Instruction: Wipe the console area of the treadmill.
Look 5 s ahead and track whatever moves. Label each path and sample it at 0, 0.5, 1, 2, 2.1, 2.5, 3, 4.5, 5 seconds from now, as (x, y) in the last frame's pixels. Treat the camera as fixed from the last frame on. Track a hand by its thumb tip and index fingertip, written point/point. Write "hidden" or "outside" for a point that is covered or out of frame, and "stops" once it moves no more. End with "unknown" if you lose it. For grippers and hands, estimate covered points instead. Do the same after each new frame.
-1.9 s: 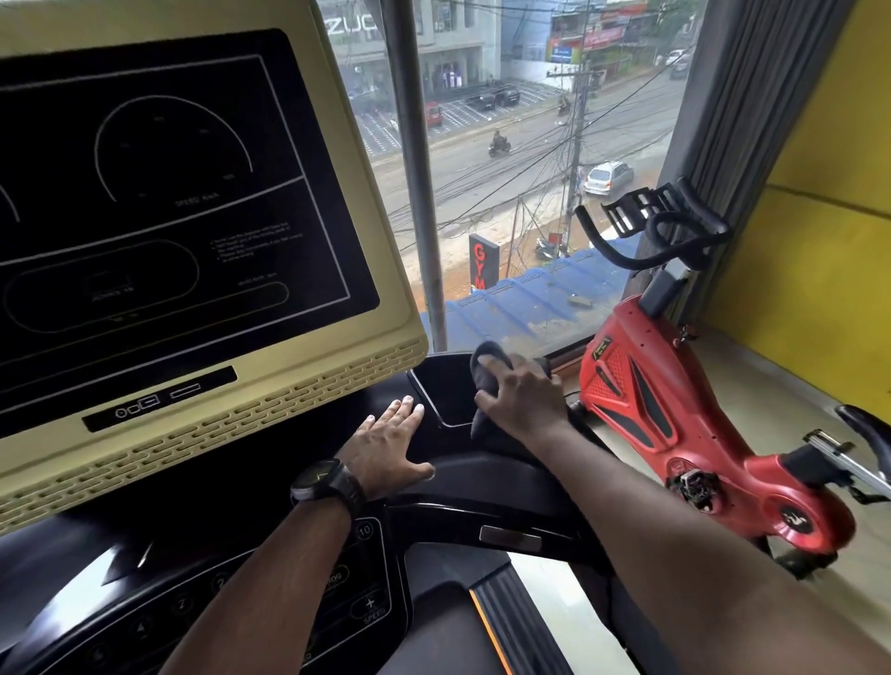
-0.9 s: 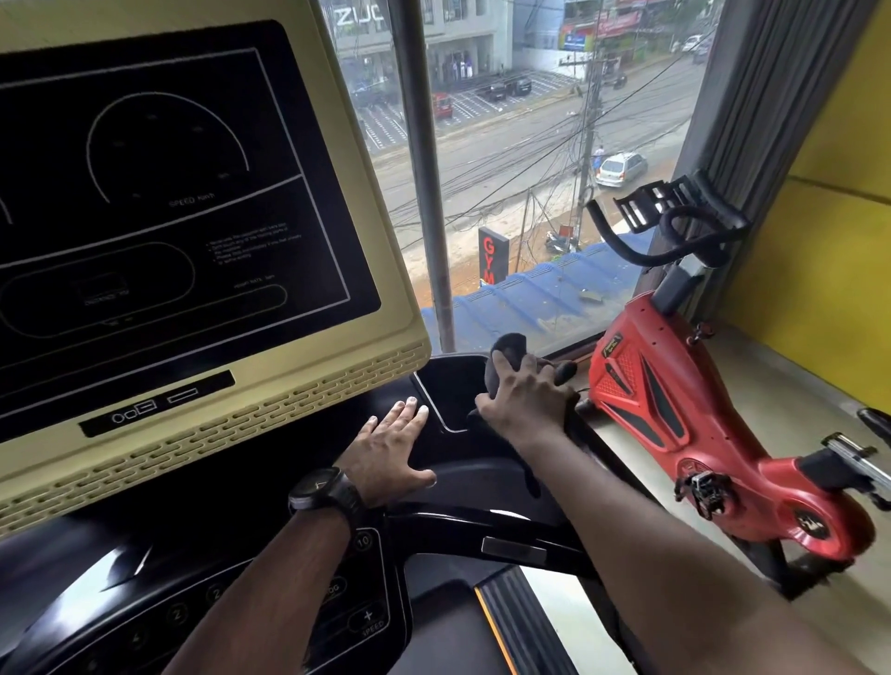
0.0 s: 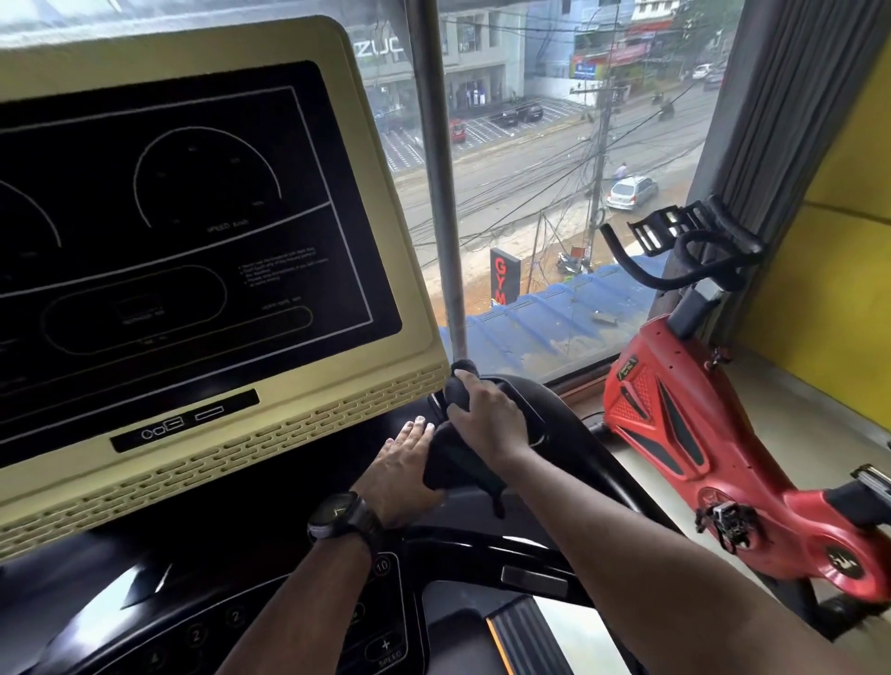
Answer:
dark grey cleaning cloth: (454, 443) (465, 464) (478, 422) (534, 387) (540, 388) (443, 452) (456, 454) (519, 385) (538, 385)
left hand: (447, 487)/(431, 414) (443, 476)/(420, 414) (440, 479)/(422, 415) (443, 480)/(422, 414) (444, 481)/(422, 414) (453, 482)/(421, 413) (445, 484)/(419, 413) (432, 484)/(421, 411) (426, 484)/(421, 414)
right hand: (454, 406)/(459, 374) (431, 431)/(450, 418) (494, 431)/(479, 434) (496, 411)/(498, 411) (489, 414)/(493, 409) (432, 417)/(441, 394) (435, 423)/(446, 410) (488, 418)/(492, 423) (497, 418)/(495, 417)

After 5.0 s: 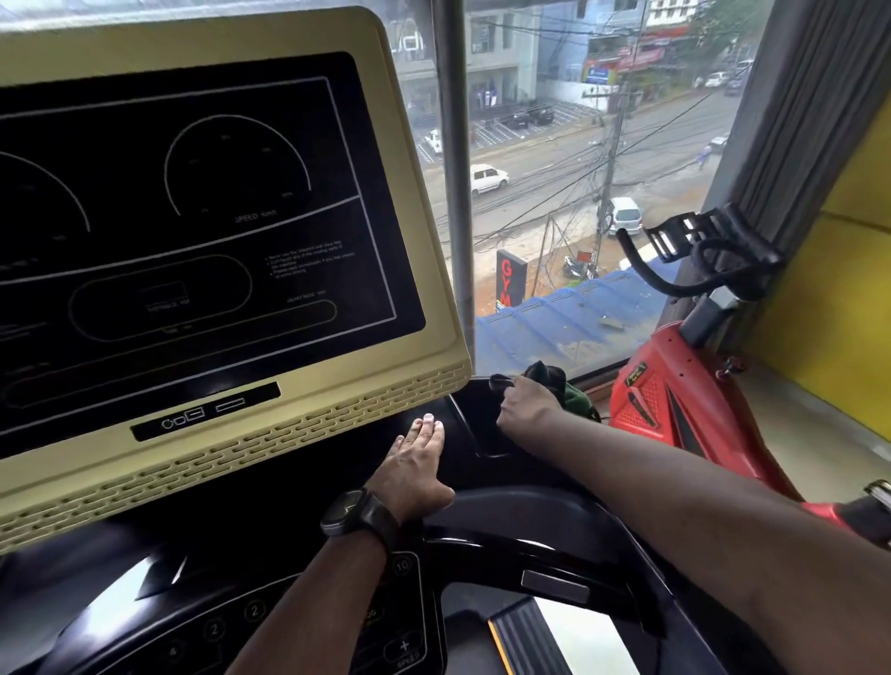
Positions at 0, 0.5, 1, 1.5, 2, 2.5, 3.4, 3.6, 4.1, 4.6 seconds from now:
dark grey cleaning cloth: (557, 388) (498, 423) (469, 455) (528, 473) (520, 398) (519, 358) (528, 416) (533, 410) (559, 412) (573, 427)
left hand: (443, 484)/(438, 413) (452, 488)/(438, 414) (450, 487)/(439, 413) (445, 487)/(437, 414) (442, 488)/(438, 415) (441, 488)/(439, 411) (456, 494)/(449, 419) (460, 492)/(457, 420) (469, 488)/(464, 418) (513, 499)/(509, 421)
right hand: (515, 420)/(512, 418) (496, 436)/(495, 388) (459, 435)/(474, 415) (506, 463)/(504, 454) (532, 422)/(509, 429) (517, 413)/(516, 415) (549, 456)/(521, 407) (527, 450)/(527, 397) (545, 453)/(563, 404) (552, 481)/(569, 434)

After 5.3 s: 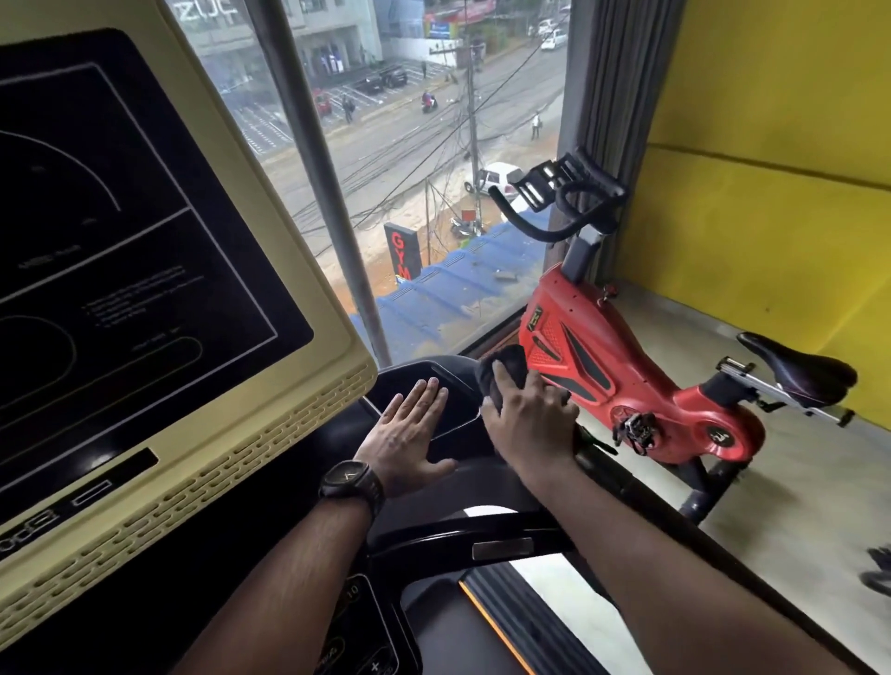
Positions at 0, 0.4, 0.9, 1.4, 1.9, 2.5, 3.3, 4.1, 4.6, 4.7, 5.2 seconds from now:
dark grey cleaning cloth: (503, 372) (493, 363) (463, 367) (469, 354) (498, 367) (500, 387) (534, 388) (540, 393) (529, 404) (521, 397) (567, 402)
left hand: (457, 461)/(445, 384) (464, 451)/(444, 374) (463, 439)/(440, 370) (464, 439)/(444, 373) (462, 435)/(448, 372) (462, 442)/(461, 382) (458, 438)/(476, 395) (483, 446)/(484, 383) stops
right hand: (486, 403)/(498, 366) (475, 391)/(487, 359) (453, 408)/(452, 371) (462, 382)/(464, 344) (481, 397)/(492, 356) (487, 427)/(499, 386) (516, 416)/(532, 371) (517, 423)/(538, 383) (498, 464)/(514, 418) (502, 440)/(514, 396) (539, 428)/(565, 393)

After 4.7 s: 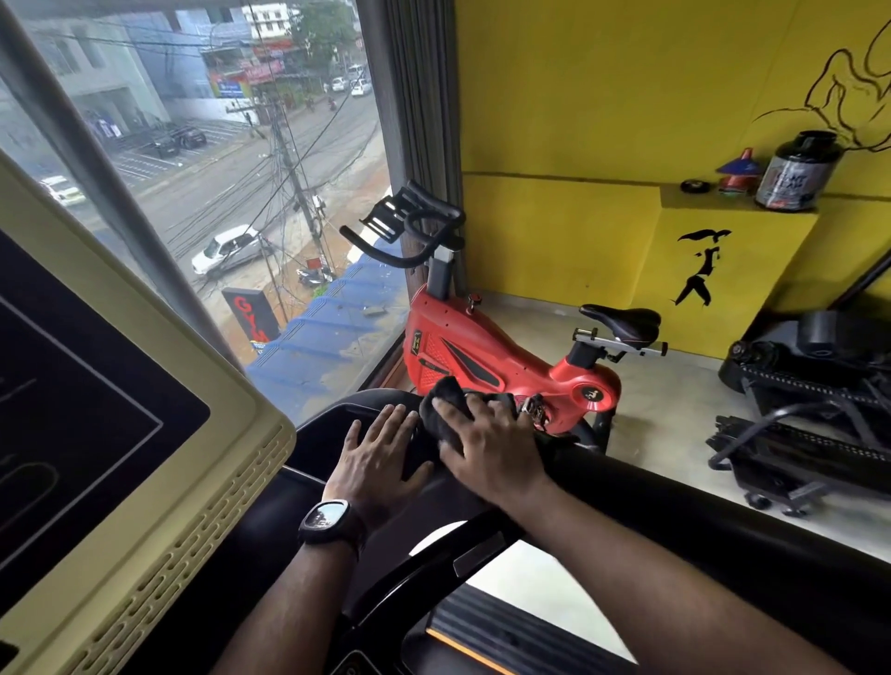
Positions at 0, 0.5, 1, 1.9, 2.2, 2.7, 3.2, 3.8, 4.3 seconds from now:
dark grey cleaning cloth: (447, 405) (487, 396) (466, 416) (481, 402) (459, 405) (492, 404) (479, 420) (506, 406) (488, 416)
left hand: (429, 463)/(413, 407) (431, 463)/(413, 407) (429, 463)/(413, 409) (428, 467)/(417, 431) (430, 471)/(417, 433) (444, 465)/(433, 415) (446, 463)/(437, 413) (446, 462)/(437, 412) (445, 465)/(434, 426)
right hand: (443, 452)/(439, 407) (472, 428)/(482, 389) (458, 480)/(456, 433) (464, 434)/(474, 392) (456, 446)/(454, 398) (477, 451)/(484, 408) (472, 489)/(465, 437) (494, 443)/(502, 404) (486, 477)/(481, 426)

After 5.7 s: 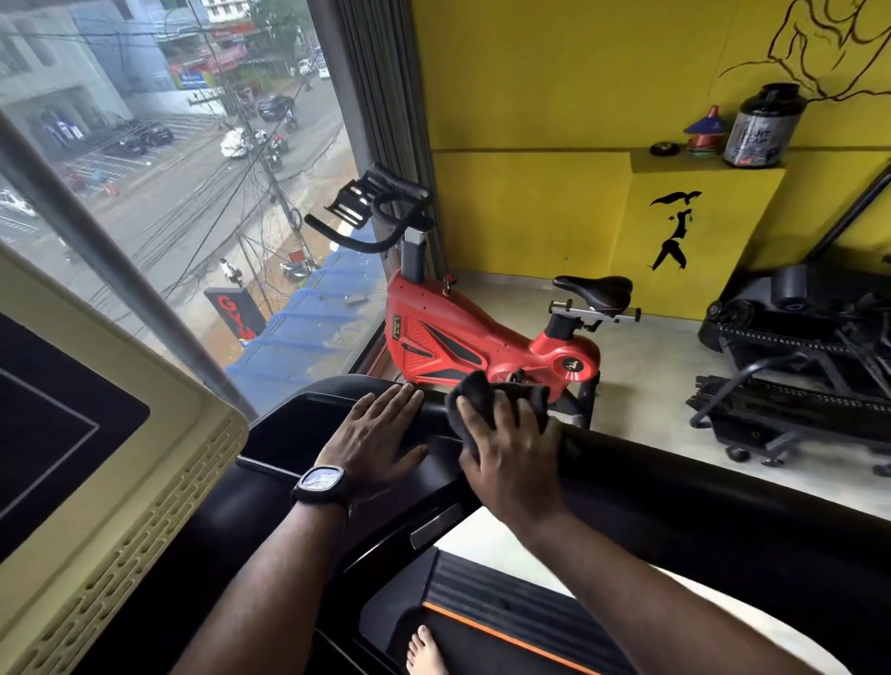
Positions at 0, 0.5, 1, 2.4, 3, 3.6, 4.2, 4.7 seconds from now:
dark grey cleaning cloth: (479, 399) (480, 389) (503, 390) (521, 391) (513, 404) (541, 401) (537, 399) (557, 409)
left hand: (425, 446)/(417, 390) (429, 459)/(423, 398) (430, 457)/(424, 396) (504, 488)/(454, 396) (505, 484)/(462, 397) (505, 486)/(473, 400) (503, 486)/(480, 403) (504, 487)/(484, 408)
right hand: (470, 458)/(469, 413) (478, 425)/(478, 383) (490, 429)/(497, 387) (507, 422)/(512, 381) (503, 460)/(501, 413) (529, 447)/(533, 407) (529, 436)/(531, 396) (544, 467)/(548, 422)

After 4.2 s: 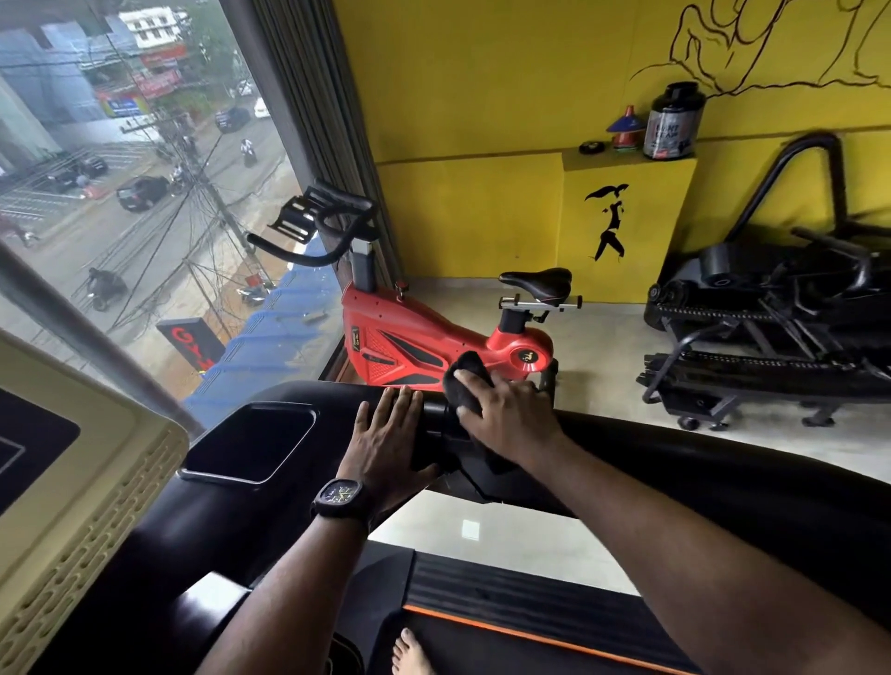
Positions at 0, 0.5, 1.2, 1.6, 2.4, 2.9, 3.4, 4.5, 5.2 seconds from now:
dark grey cleaning cloth: (468, 381) (486, 389) (498, 389) (508, 394) (515, 395) (496, 393) (543, 387) (568, 389) (569, 394)
left hand: (443, 465)/(418, 392) (443, 465)/(421, 397) (443, 467)/(422, 401) (444, 467)/(424, 403) (457, 462)/(438, 397) (466, 455)/(446, 398) (493, 444)/(473, 393) (514, 444)/(494, 403) (526, 447)/(506, 403)
right hand: (462, 415)/(463, 380) (478, 442)/(480, 402) (488, 445)/(490, 402) (496, 449)/(498, 403) (500, 437)/(506, 404) (492, 428)/(492, 396) (532, 407)/(536, 380) (555, 408)/(564, 380) (565, 422)/(569, 394)

